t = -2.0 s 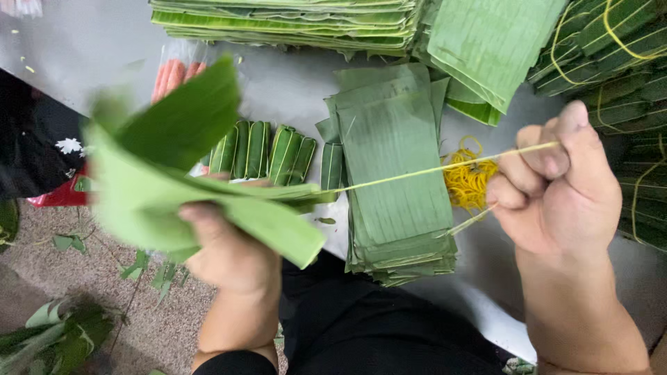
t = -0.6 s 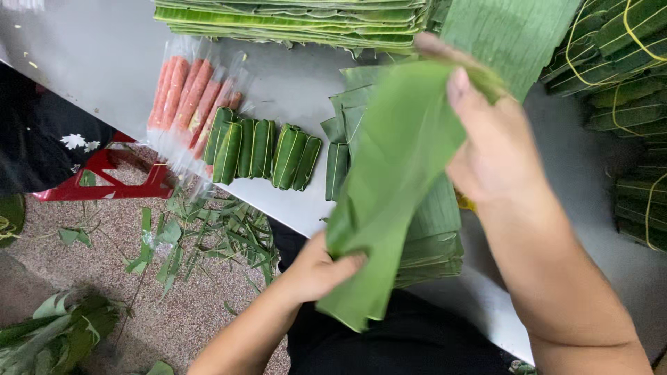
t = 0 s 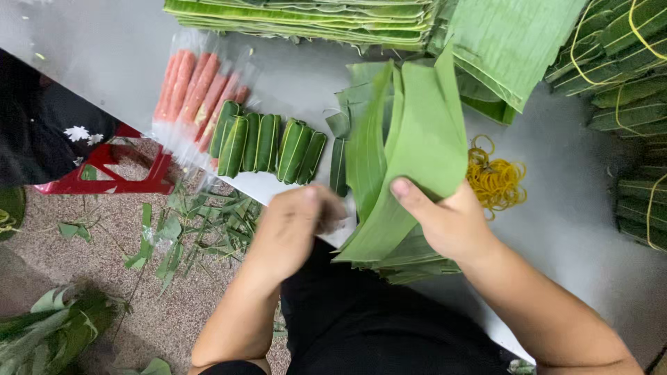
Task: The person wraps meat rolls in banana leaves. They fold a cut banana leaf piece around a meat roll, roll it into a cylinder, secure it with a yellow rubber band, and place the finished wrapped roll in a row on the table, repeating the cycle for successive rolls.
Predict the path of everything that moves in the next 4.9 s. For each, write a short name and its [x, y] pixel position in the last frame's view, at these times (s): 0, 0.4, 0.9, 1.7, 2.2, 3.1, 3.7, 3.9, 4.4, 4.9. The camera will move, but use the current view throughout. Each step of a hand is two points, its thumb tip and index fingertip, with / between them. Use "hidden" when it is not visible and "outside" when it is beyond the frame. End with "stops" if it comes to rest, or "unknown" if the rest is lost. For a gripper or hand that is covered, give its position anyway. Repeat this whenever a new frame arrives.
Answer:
banana leaf wrapper, bright green: [409, 161] [416, 166] [387, 247] [492, 141] [412, 173] [408, 178] [411, 179] [409, 180] [407, 173] [403, 193]
pink meat roll in plastic: hidden hidden hidden hidden hidden [388, 203] [406, 213] [403, 213] hidden hidden
left hand: [318, 193]/[342, 215] [383, 199]/[345, 144] [352, 184]/[389, 188] [406, 271]/[425, 216] [204, 122]/[199, 114] [349, 192]/[369, 188] [392, 231]/[387, 212] [397, 243]/[400, 220] [397, 210]/[391, 193] [398, 260]/[398, 248]
right hand: [400, 181]/[393, 162] [403, 191]/[394, 178] [402, 269]/[367, 237] [547, 150]/[547, 128] [408, 230]/[394, 216] [419, 223]/[413, 222] [421, 245]/[425, 221] [421, 238]/[415, 215] [419, 211]/[416, 192] [419, 239]/[413, 213]

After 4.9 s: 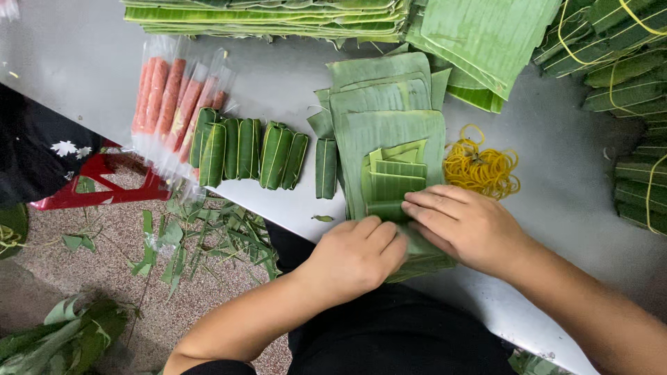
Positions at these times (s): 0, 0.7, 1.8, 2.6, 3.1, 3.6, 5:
banana leaf wrapper, bright green: [396, 187] [397, 177] [386, 150] [412, 218] [400, 223] [385, 261] [401, 217]
left hand: [396, 254]/[395, 242] [389, 210]/[387, 190] [389, 166]/[376, 131] [401, 254]/[406, 172] [408, 262]/[398, 188] [376, 242]/[420, 227] [405, 264]/[391, 173]
right hand: [415, 232]/[408, 206] [408, 210]/[407, 184] [406, 168]/[402, 136] [410, 266]/[416, 192] [405, 278]/[404, 208] [388, 253]/[389, 231] [456, 178]/[460, 171]

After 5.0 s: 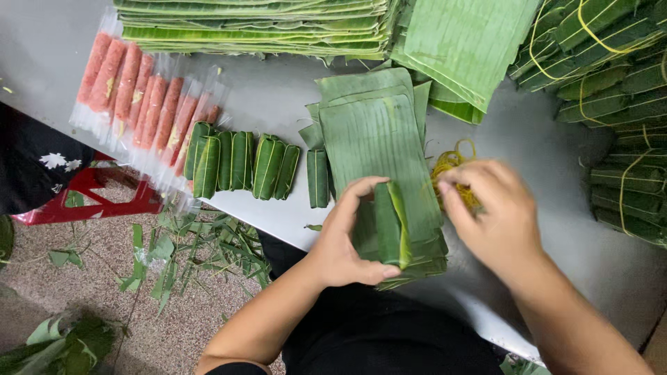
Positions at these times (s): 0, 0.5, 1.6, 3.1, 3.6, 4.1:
banana leaf wrapper, bright green: [392, 225] [389, 222] [368, 235] [237, 165] stops
banana leaf wrapper: hidden hidden hidden hidden [307, 103] [182, 128]
yellow rubber band: hidden [412, 248] [382, 240] hidden hidden hidden
large banana leaf piece: hidden hidden hidden hidden [439, 54] [498, 45]
left hand: [397, 272]/[381, 183] [392, 264]/[378, 182] [395, 252]/[340, 205] [272, 203]/[272, 165] [298, 112]/[310, 94] [211, 126]/[215, 112]
right hand: [444, 187]/[447, 180] [425, 253]/[418, 248] [441, 218]/[400, 187] [397, 2]/[398, 13] [468, 82]/[422, 78] [447, 94]/[430, 131]

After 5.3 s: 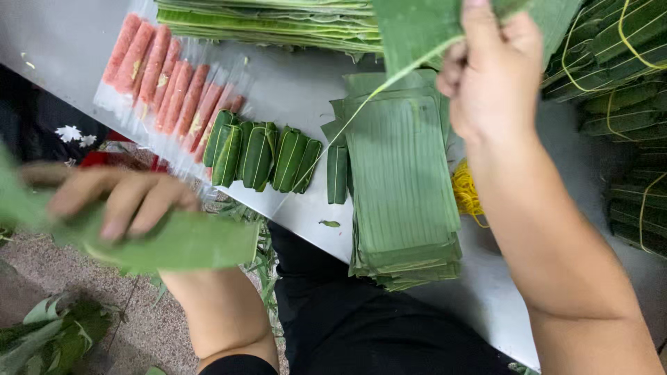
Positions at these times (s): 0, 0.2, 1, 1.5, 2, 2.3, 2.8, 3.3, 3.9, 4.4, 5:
banana leaf wrapper: [135, 229] [200, 232] [386, 240] [374, 205] [381, 257] [425, 134] [405, 175] [403, 174] [405, 171] [403, 175] [397, 184]
pink meat roll in plastic: hidden hidden hidden hidden hidden hidden hidden [210, 126] [388, 207] [399, 201] hidden
left hand: [54, 225]/[12, 204] outside [394, 207]/[404, 197] [346, 170]/[353, 155] [391, 235]/[393, 199] [249, 153]/[242, 140] [222, 155]/[221, 135] [210, 135]/[198, 136] [354, 201]/[371, 194] [395, 222]/[389, 202] [393, 224]/[389, 206]
right hand: [480, 1]/[474, 22] outside [398, 259]/[394, 214] [503, 147]/[503, 147] [370, 246]/[359, 199] [429, 175]/[435, 181] [399, 227]/[379, 209] [393, 226]/[374, 209] [419, 216]/[410, 215] [418, 236]/[420, 211] [416, 217]/[414, 200]

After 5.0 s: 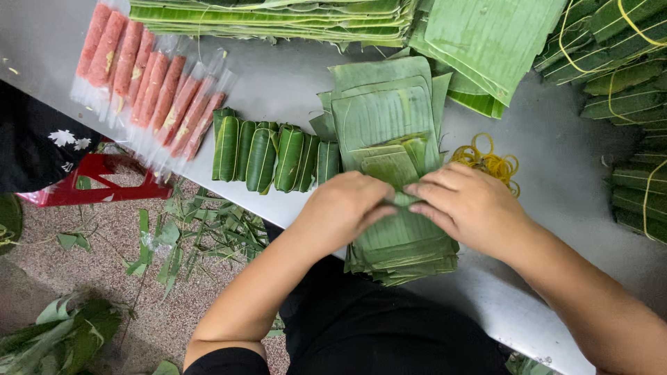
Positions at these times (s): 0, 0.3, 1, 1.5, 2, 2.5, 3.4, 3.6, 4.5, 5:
banana leaf wrapper: [394, 175] [389, 170] [398, 181] [398, 177] [391, 157] [383, 152] [393, 220] [411, 218] [389, 265] [412, 233]
left hand: [391, 215]/[386, 198] [391, 236]/[392, 217] [391, 194]/[393, 181] [390, 195]/[384, 176] [382, 168]/[375, 147] [380, 166]/[374, 140] [387, 226]/[400, 206] [390, 242]/[400, 179] [392, 242]/[420, 206] [393, 272]/[414, 200]
right hand: [414, 208]/[411, 190] [422, 196]/[407, 176] [409, 197]/[412, 178] [404, 194]/[407, 171] [403, 168]/[400, 146] [407, 170]/[395, 143] [414, 265]/[406, 207] [416, 260]/[422, 191] [400, 251]/[398, 238] [432, 210]/[418, 189]

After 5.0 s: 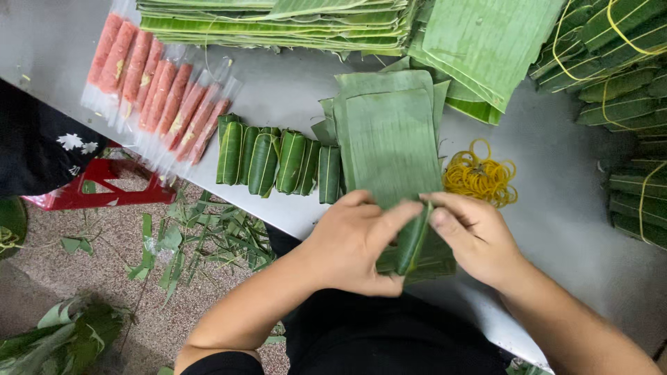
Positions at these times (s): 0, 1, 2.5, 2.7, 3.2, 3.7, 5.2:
banana leaf wrapper: [413, 237] [409, 229] [400, 236] [407, 218] [380, 247] [297, 151] [315, 166]
yellow rubber band: hidden hidden [426, 203] [418, 226] [376, 248] hidden hidden
large banana leaf piece: hidden hidden hidden hidden hidden [340, 7] [451, 156]
left hand: [393, 277]/[414, 205] [409, 273]/[396, 184] [420, 263]/[387, 210] [413, 254]/[390, 178] [365, 291]/[387, 203] [325, 214]/[337, 167] [415, 214]/[431, 204]
right hand: [432, 215]/[418, 194] [472, 153]/[478, 148] [423, 225]/[412, 178] [423, 249]/[397, 218] [408, 208]/[398, 214] outside/[380, 13] [456, 149]/[453, 128]

